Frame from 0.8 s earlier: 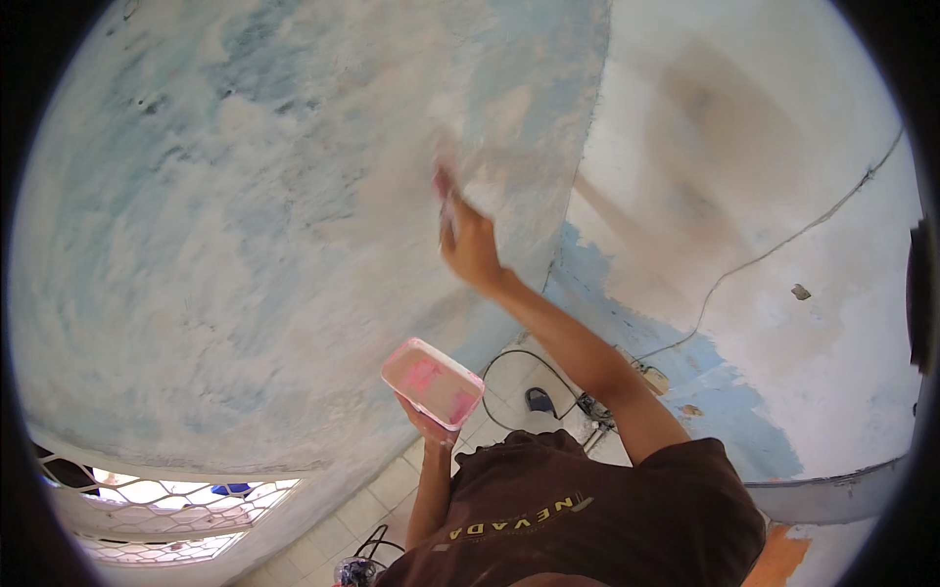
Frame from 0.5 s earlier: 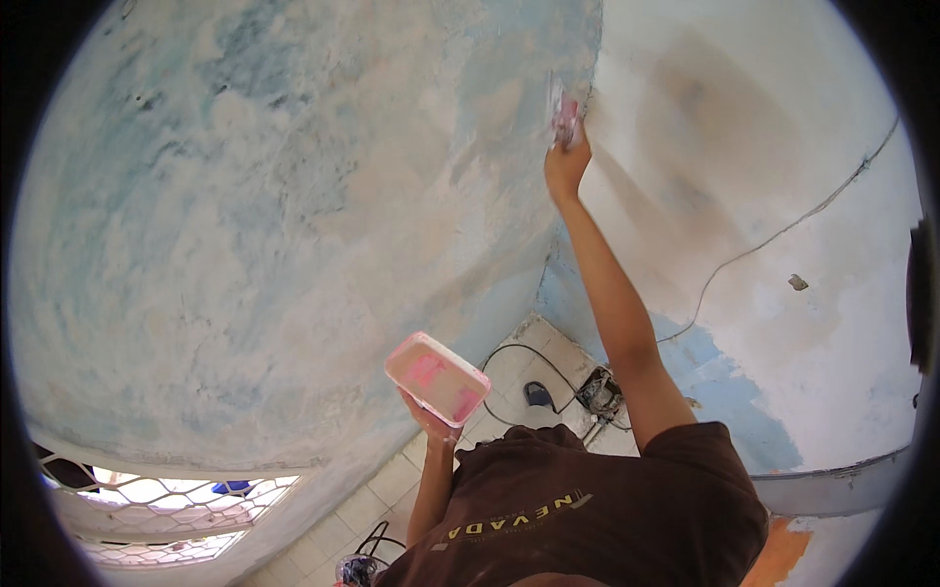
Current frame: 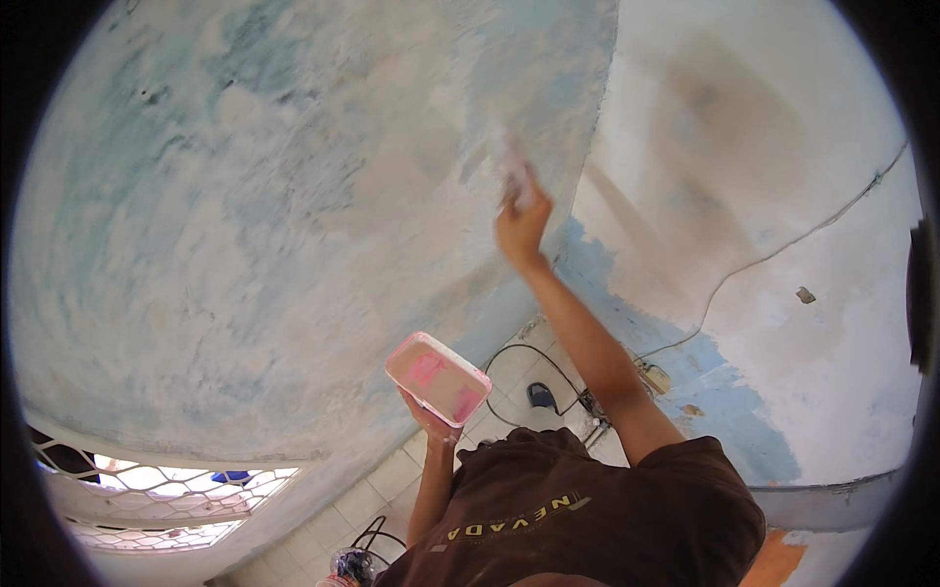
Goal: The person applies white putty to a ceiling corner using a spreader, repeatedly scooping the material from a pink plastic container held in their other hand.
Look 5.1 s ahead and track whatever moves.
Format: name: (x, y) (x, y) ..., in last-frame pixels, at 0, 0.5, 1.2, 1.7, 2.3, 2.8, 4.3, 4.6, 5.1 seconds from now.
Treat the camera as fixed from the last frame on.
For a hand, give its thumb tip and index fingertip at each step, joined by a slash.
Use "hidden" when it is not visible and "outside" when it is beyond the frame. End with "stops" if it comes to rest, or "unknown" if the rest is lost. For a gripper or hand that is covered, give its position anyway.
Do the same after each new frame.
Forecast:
red putty spreader: (513, 161) (500, 186) (510, 141) (532, 155) (509, 170) (416, 186) (541, 152) (496, 124) (606, 71)
right hand: (504, 183)/(507, 153) (504, 207)/(501, 183) (503, 174)/(508, 140) (535, 172)/(536, 159) (531, 176)/(531, 161) (417, 220)/(415, 169) (534, 172)/(533, 147) (484, 148)/(492, 103) (603, 80)/(611, 66)

